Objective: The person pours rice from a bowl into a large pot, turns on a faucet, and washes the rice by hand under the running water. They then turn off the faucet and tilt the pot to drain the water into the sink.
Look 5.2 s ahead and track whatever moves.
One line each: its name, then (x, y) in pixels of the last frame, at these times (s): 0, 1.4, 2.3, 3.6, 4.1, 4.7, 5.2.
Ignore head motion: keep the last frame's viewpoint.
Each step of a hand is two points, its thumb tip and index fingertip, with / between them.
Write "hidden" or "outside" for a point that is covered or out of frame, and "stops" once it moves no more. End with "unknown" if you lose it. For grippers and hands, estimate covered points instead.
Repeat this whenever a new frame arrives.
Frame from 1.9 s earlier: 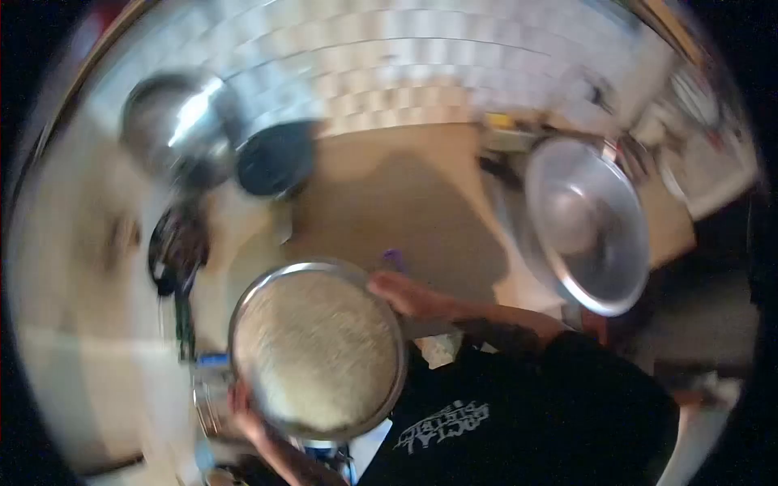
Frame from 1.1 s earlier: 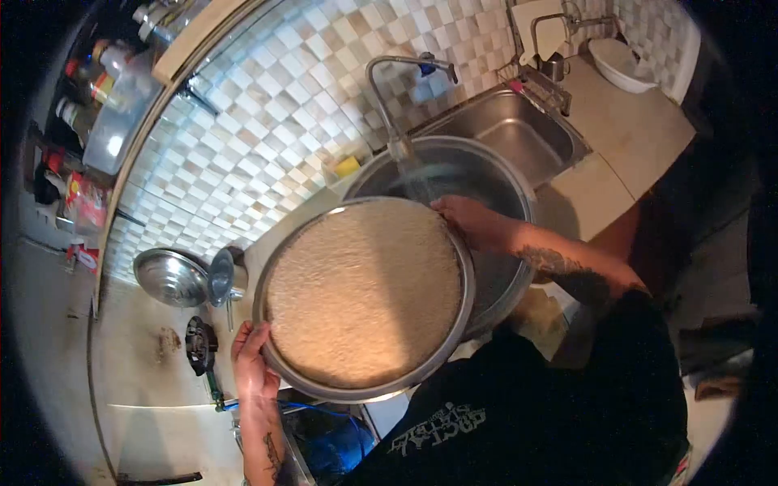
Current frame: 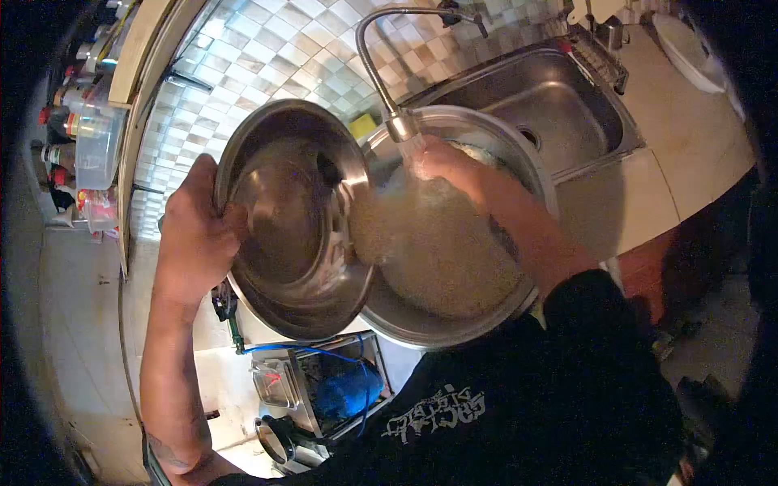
shiny steel bowl: (295, 221) (212, 251) (286, 233) (297, 220) stops
large aluminium pot: (444, 228) (444, 228) (444, 228) (467, 233) (441, 218) (449, 212) (464, 198)
white rice: (432, 243) (443, 236) (443, 236) (448, 227) stops
left hand: (233, 201)/(225, 187) (158, 300)/(144, 284) (288, 276)/(289, 277) (454, 262)/(450, 221) (494, 205)/(497, 176) (386, 182)/(380, 182) (491, 247)/(488, 225)
right hand: (413, 169)/(414, 165) (401, 153)/(405, 158) (397, 189)/(404, 186) (501, 275)/(511, 259) (502, 277)/(511, 262) (533, 232)/(540, 224) (535, 230)/(538, 222)

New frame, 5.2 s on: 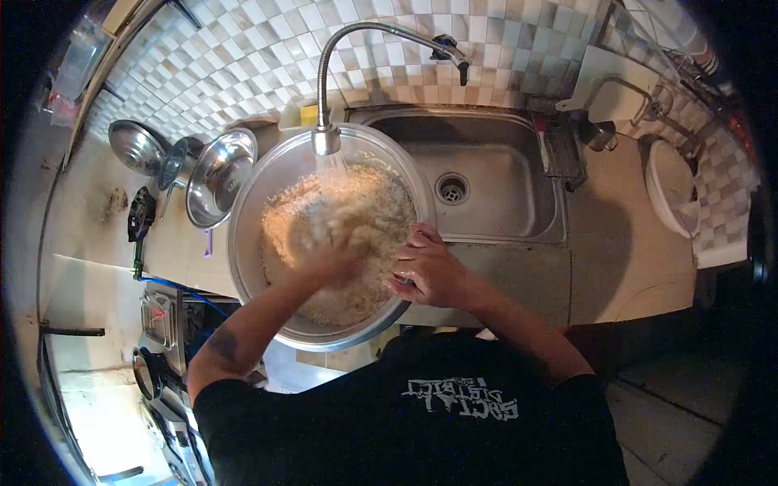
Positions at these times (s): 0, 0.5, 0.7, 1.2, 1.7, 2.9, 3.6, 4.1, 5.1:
left hand: (364, 276)/(371, 255) (350, 222)/(336, 201) (379, 278)/(374, 251) (325, 205)/(325, 196) (385, 270)/(390, 263) (349, 277)/(342, 277) (346, 180)/(344, 175) (399, 230)/(397, 220) (402, 264)/(410, 253)

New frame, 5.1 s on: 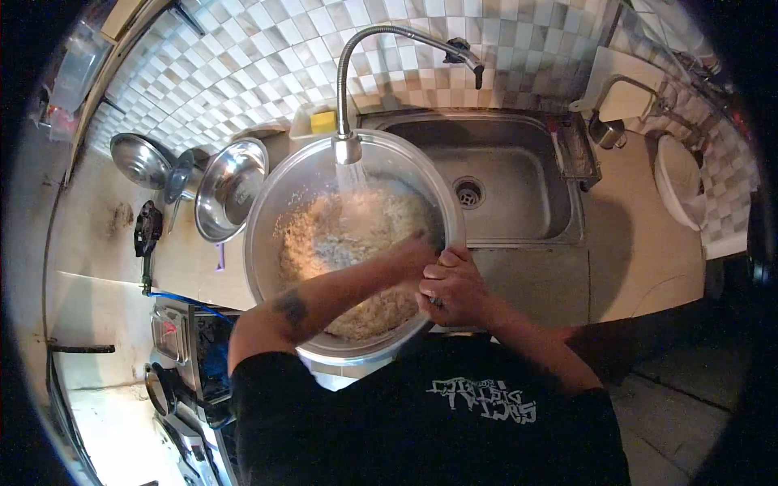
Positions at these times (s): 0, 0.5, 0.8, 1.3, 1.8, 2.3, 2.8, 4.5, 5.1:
white rice: (356, 253) (367, 258) (365, 255) (369, 251) (365, 251) (367, 252) (364, 248) (373, 253) (363, 256)
left hand: (427, 273)/(434, 262) (358, 204)/(356, 194) (325, 238)/(316, 237) (377, 323)/(380, 314) (391, 239)/(392, 234) (416, 206)/(408, 198) (398, 290)/(410, 255) (407, 184)/(401, 184) (320, 199)/(320, 189)

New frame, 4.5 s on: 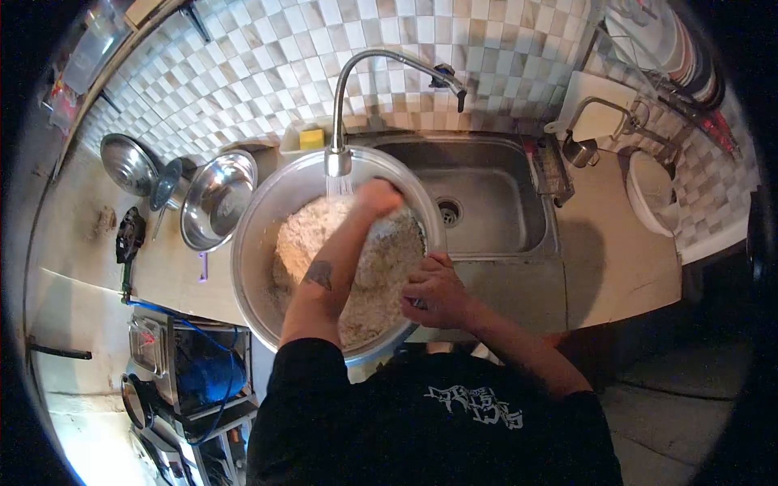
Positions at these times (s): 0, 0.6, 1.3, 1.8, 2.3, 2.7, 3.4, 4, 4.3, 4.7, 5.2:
left hand: (390, 201)/(384, 201) (308, 212)/(308, 203) (370, 289)/(389, 277) (358, 349)/(357, 347) (369, 240)/(378, 238) (372, 237)/(364, 234) (349, 191)/(348, 198) (363, 252)/(369, 224) (391, 268)/(390, 240) (342, 193)/(343, 196) (360, 179)/(358, 188)
right hand: (408, 305)/(416, 301) (411, 305)/(418, 301) (410, 308)/(419, 306) (411, 310)/(420, 307) (411, 308)/(421, 306) (411, 310)/(420, 306) (409, 309)/(418, 305) (410, 308)/(417, 305) (410, 311)/(417, 307) (409, 311)/(419, 307) (415, 331)/(423, 309)

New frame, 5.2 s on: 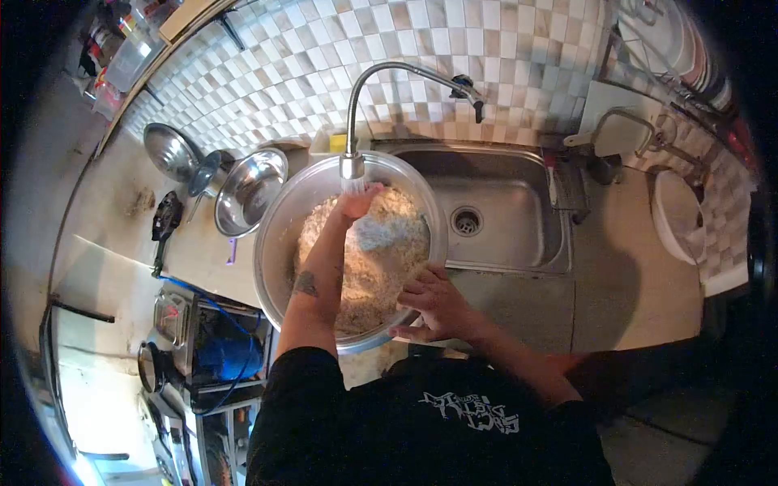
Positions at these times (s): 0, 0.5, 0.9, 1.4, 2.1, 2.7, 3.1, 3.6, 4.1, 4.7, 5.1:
large aluminium pot: (350, 252) (349, 252) (349, 252) (342, 263) stops
white rice: (366, 258) (366, 258) (366, 258) (366, 258) (360, 266) (356, 265) (345, 272) (360, 277) stops
left hand: (375, 183)/(374, 191) (305, 118)/(304, 155) (345, 288)/(339, 284) (274, 299)/(273, 305) (308, 289)/(310, 282) (338, 233)/(331, 224) (305, 269)/(309, 262) (334, 199)/(327, 200) (353, 212)/(355, 207) (305, 272)/(309, 266) (341, 219)/(346, 213)
right hand: (398, 327)/(409, 308) (408, 332)/(412, 307) (408, 334)/(407, 311) (338, 393)/(322, 361) (384, 352)/(395, 313) (342, 374)/(342, 350) (336, 258)/(348, 252) (364, 196)/(363, 190) (361, 205)/(360, 195) (384, 232)/(385, 228) (379, 219)/(381, 214)

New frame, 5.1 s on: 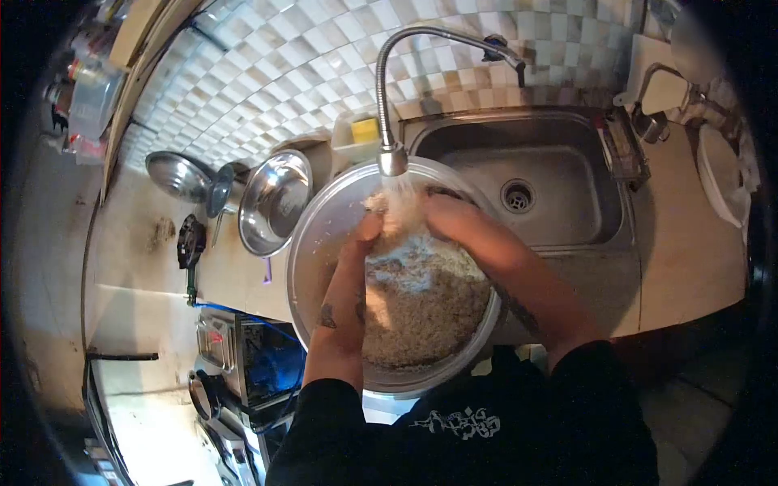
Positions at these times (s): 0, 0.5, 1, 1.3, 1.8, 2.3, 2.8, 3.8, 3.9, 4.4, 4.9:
white rice: (413, 282) (411, 286) (406, 287) (408, 289) (402, 295) (402, 286) (409, 283) (406, 291) (401, 295) (394, 293) (411, 284)
left hand: (383, 219)/(387, 211) (383, 209)/(387, 204) (348, 249)/(354, 253) (385, 239)/(397, 238) (393, 320)/(402, 311) (398, 292)/(397, 284) (390, 241)/(404, 237) (387, 253)/(384, 244) (385, 269)/(390, 259) (387, 286)/(393, 273) (378, 240)/(378, 229)
right hand: (429, 215)/(430, 208) (428, 219)/(426, 218) (432, 234)/(431, 231) (404, 246)/(403, 243) (413, 238)/(428, 236) (399, 252)/(405, 249) (394, 234)/(404, 232) (381, 236)/(383, 225) (384, 249)/(384, 245) (349, 235)/(363, 238) (389, 226)/(403, 222)

